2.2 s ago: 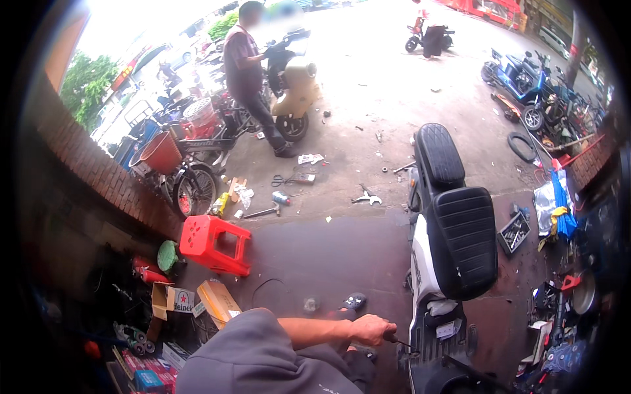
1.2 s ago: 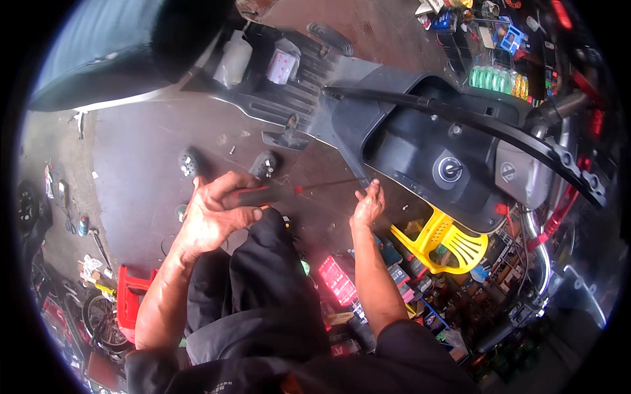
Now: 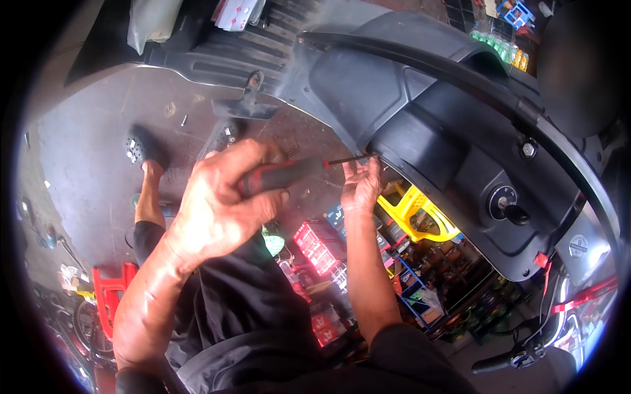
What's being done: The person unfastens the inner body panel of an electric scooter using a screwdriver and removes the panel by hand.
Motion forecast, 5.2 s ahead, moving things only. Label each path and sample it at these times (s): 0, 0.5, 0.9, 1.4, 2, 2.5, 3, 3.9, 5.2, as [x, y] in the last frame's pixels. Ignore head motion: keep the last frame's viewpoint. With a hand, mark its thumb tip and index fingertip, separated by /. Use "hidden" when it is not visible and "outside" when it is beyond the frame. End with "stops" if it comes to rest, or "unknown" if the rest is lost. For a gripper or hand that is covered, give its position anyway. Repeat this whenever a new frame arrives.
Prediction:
red and black handled screwdriver: [299, 171] [368, 192] [193, 244] [222, 182] [257, 168] [261, 174] [215, 209] [154, 279] [124, 340]
dark grey scooter inner body panel: [350, 94] [373, 92] [386, 94] [415, 88] [418, 85] [405, 85] [390, 69] [395, 112] [395, 112]
left hand: [282, 201]/[278, 167] [337, 237]/[359, 195] [162, 289]/[146, 245] [195, 200]/[195, 186] [236, 181]/[237, 169] [250, 191]/[245, 177] [217, 210]/[216, 198] [142, 300]/[126, 260] [138, 354]/[112, 333]
right hand: [375, 153]/[372, 149] [362, 167]/[357, 161] [372, 179]/[360, 174] [358, 204]/[370, 190] [348, 210]/[361, 196] [345, 206]/[358, 192] [366, 184]/[373, 173] [473, 327]/[488, 312] [517, 333]/[528, 330]

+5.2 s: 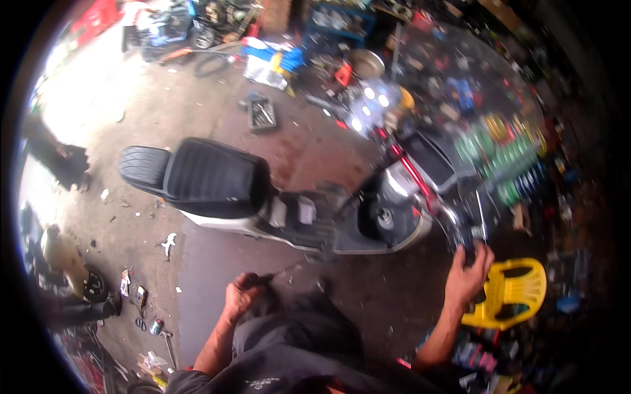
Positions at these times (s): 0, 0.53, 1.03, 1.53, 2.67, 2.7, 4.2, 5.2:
red and black handled screwdriver: [264, 279] [290, 274] [335, 250] [351, 241] [293, 289] [296, 290] [443, 309] [482, 286]
left hand: [263, 289]/[259, 277] [280, 284]/[279, 276] [319, 261]/[318, 252] [335, 250]/[335, 244] [272, 286]/[274, 289] [277, 288]/[278, 290] [447, 264]/[441, 249] [478, 279]/[476, 281]
right hand: [465, 251]/[478, 243] [437, 274]/[451, 266] [443, 217]/[449, 215] [439, 227]/[445, 221] [412, 252]/[416, 250] [411, 265]/[415, 263] [441, 314]/[440, 315] [453, 214]/[451, 214]

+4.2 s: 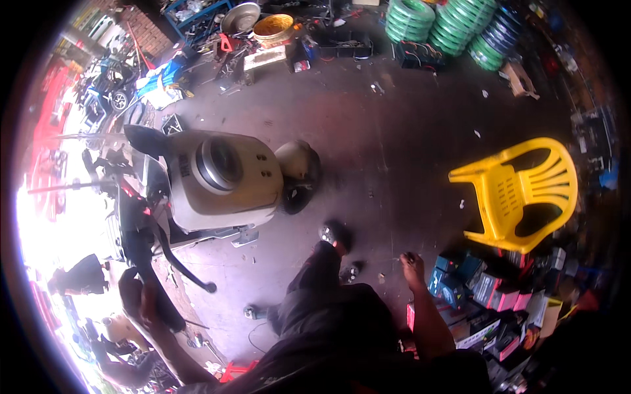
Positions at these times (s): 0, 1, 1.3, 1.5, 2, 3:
red and black handled screwdriver: [177, 318] [271, 282] [209, 265] [179, 281] [194, 309] [268, 227]
scooter handlebar with red crossbar: [138, 207] [138, 207] [138, 207] [138, 207] [148, 214] [149, 232]
left hand: [148, 273]/[136, 260] [268, 267]/[259, 273] [206, 240]/[182, 266] [170, 264]/[154, 299] [173, 300]/[180, 320] [215, 254]/[223, 261]
right hand: [405, 257]/[407, 256] [356, 118]/[356, 118] [306, 108]/[306, 110] [271, 109]/[272, 111] [171, 98]/[176, 114] [220, 118]/[222, 126]

